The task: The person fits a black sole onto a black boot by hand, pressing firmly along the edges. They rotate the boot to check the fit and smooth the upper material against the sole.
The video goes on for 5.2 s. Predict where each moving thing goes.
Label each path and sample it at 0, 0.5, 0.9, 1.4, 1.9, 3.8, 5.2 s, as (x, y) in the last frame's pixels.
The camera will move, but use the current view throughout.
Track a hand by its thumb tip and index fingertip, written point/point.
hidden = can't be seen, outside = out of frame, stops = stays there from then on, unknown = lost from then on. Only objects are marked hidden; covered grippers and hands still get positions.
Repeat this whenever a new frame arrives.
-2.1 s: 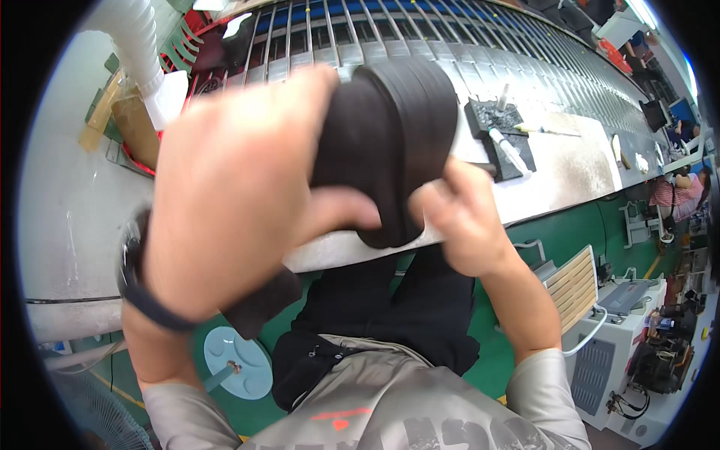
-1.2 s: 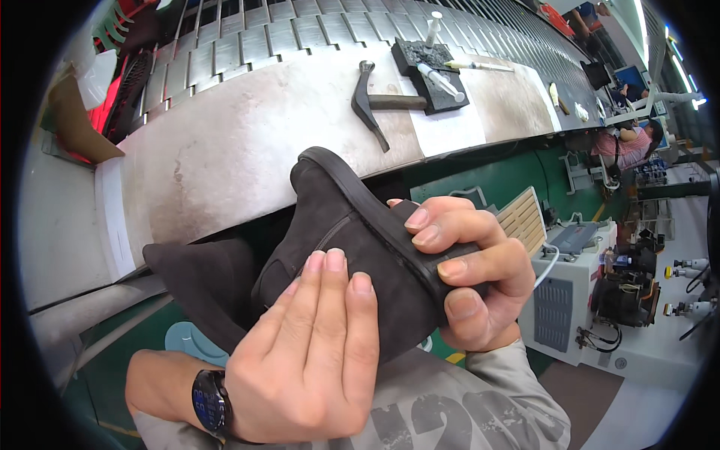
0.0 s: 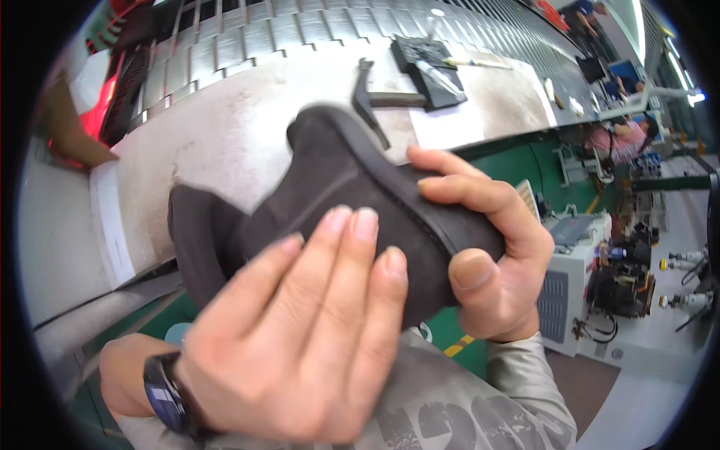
black suede boot with sole: (338, 219) (229, 164) (227, 159) (231, 160) (235, 162) (289, 155) (275, 151)
left hand: (363, 293)/(360, 244) (271, 249)/(232, 187) (286, 226)/(231, 174) (288, 226)/(230, 171) (288, 227)/(233, 176) (306, 195)/(270, 106) (301, 179)/(262, 112)
right hand: (416, 265)/(426, 176) (311, 223)/(283, 167) (303, 174)/(266, 159) (305, 180)/(273, 170) (305, 157)/(275, 124) (303, 153)/(327, 171) (298, 33)/(283, 50)

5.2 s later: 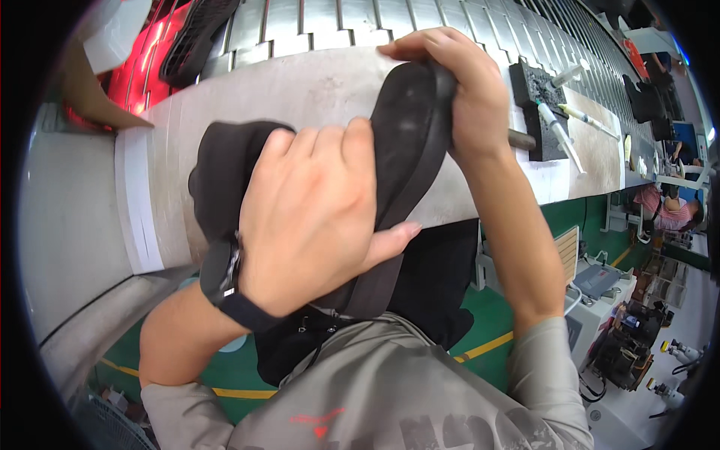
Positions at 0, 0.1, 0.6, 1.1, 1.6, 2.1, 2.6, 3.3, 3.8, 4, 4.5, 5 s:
black suede boot with sole: (366, 186) (369, 191) (339, 204) (430, 157) (413, 254) (327, 191) (332, 208) (329, 196) (332, 198) (332, 193) (287, 189) (314, 160)
left hand: (387, 222)/(357, 125) (399, 217)/(369, 121) (409, 175)/(365, 130) (438, 218)/(445, 14) (518, 274)/(554, 95) (401, 237)/(411, 212) (403, 244)/(413, 237) (401, 248)/(408, 245) (404, 243)/(411, 230) (398, 247)/(408, 231) (323, 285)/(256, 201) unknown
right hand: (431, 31)/(400, 44) (441, 51)/(407, 53) (378, 246)/(402, 204) (668, 63)/outside unknown

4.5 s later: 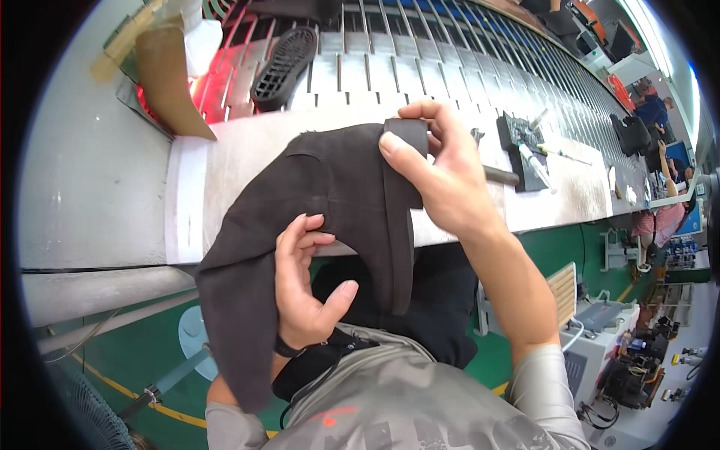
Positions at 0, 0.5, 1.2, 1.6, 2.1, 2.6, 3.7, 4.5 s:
black suede boot with sole: (332, 197) (377, 147) (409, 159) (403, 289) (400, 289) (382, 209) (442, 55) (467, 64)
black rubber sole: (285, 67) (285, 67) (285, 67) (285, 67) (285, 67) (285, 67) (302, 59) (350, 154)
left hand: (349, 283)/(301, 210) (412, 184)/(377, 17) (426, 223)/(389, 96) (435, 352)/(426, 348) unknown
right hand: (383, 139)/(400, 113) (482, 207)/(494, 113) (506, 136)/(478, 95) (456, 311)/(483, 219) (452, 304)/(486, 237) (455, 335)/(478, 254) (444, 107)/(461, 89) (448, 160)/(457, 146)

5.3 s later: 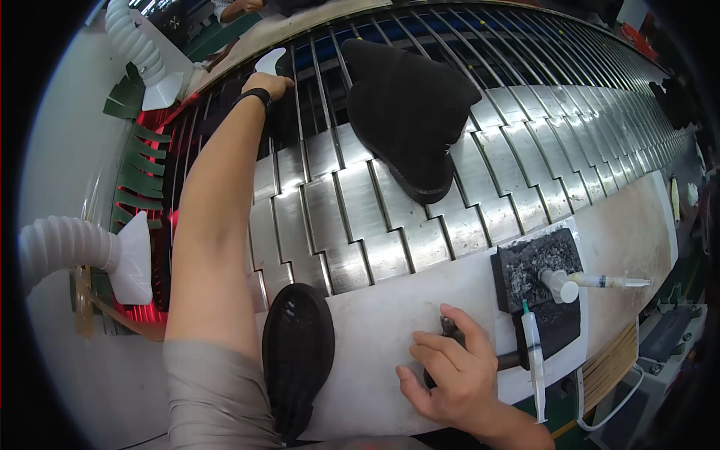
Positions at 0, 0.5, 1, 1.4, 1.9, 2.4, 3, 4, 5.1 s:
black rubber sole: (297, 358) (297, 358) (297, 358) (297, 358) (307, 321) (315, 449) outside outside outside
black suede boot upper: (278, 101) (168, 100) (317, 423) (453, 436) (440, 407) (438, 404) (440, 410) (440, 401) (448, 418)
left hand: (295, 78)/(265, 82) (138, 140)/(127, 130) outside outside (307, 268)/(293, 235) (266, 446)/(285, 420) (262, 437)/(318, 442) (290, 442)/(340, 422) outside/(299, 410)
right hand: (406, 365)/(418, 348) (409, 344)/(417, 335) (379, 432)/(346, 426) outside/(401, 436) (460, 405)/(423, 413) (447, 402)/(408, 415) (447, 404)/(410, 421) (452, 392)/(410, 405) (464, 405)/(411, 431)

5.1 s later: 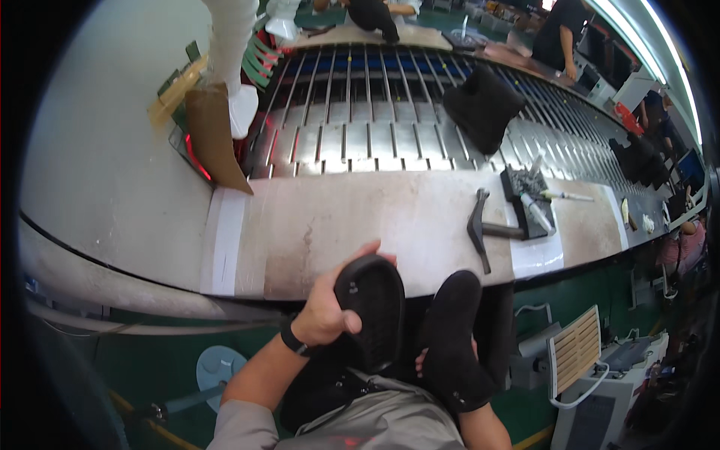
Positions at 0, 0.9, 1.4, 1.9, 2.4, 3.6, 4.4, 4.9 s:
black rubber sole: (371, 312) (399, 302) (400, 302) (401, 302) (409, 294) (408, 279) (438, 291) (429, 298)
black suede boot upper: (452, 343) (427, 373) (425, 375) (425, 373) (431, 363) (420, 358) (468, 343) (460, 352)
left hand: (357, 328)/(377, 240) (398, 395)/(438, 260) unknown
right hand: (468, 330)/(423, 347) (461, 348)/(434, 339) (453, 347)/(428, 339) (439, 347)/(417, 340) (414, 355)/(399, 352) (415, 346)/(418, 324) (439, 343)/(414, 365) (427, 365)/(408, 378)

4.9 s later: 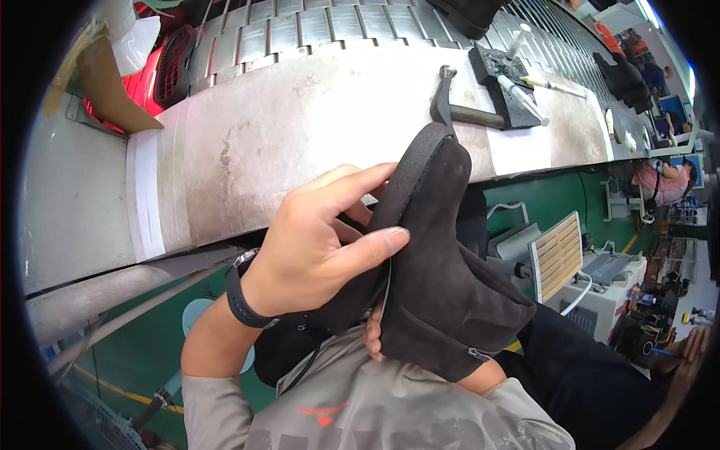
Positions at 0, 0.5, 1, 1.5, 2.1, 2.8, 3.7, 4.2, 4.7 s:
black rubber sole: (388, 214) (381, 224) (385, 215) (356, 249) (354, 226) (380, 33) (371, 18) (352, 16) (341, 34)
black suede boot upper: (439, 276) (432, 284) (425, 282) (420, 285) (422, 278) (330, 65) (329, 59) (315, 53) (306, 71)
left hand: (393, 234)/(395, 162) (407, 250)/(412, 180) (404, 234)/(400, 180) (344, 104)/(417, 129) (362, 97)/(412, 108) (368, 101)/(293, 3) (358, 92)/(295, 3) (360, 85)/(288, 3) (329, 95)/(286, 3)
right hand: (400, 295)/(379, 314) (397, 292)/(376, 306) (398, 287)/(376, 305) (402, 294)/(373, 339) (409, 274)/(366, 320) (355, 170)/(376, 143) outside (334, 12)/outside (320, 48)/(333, 33)

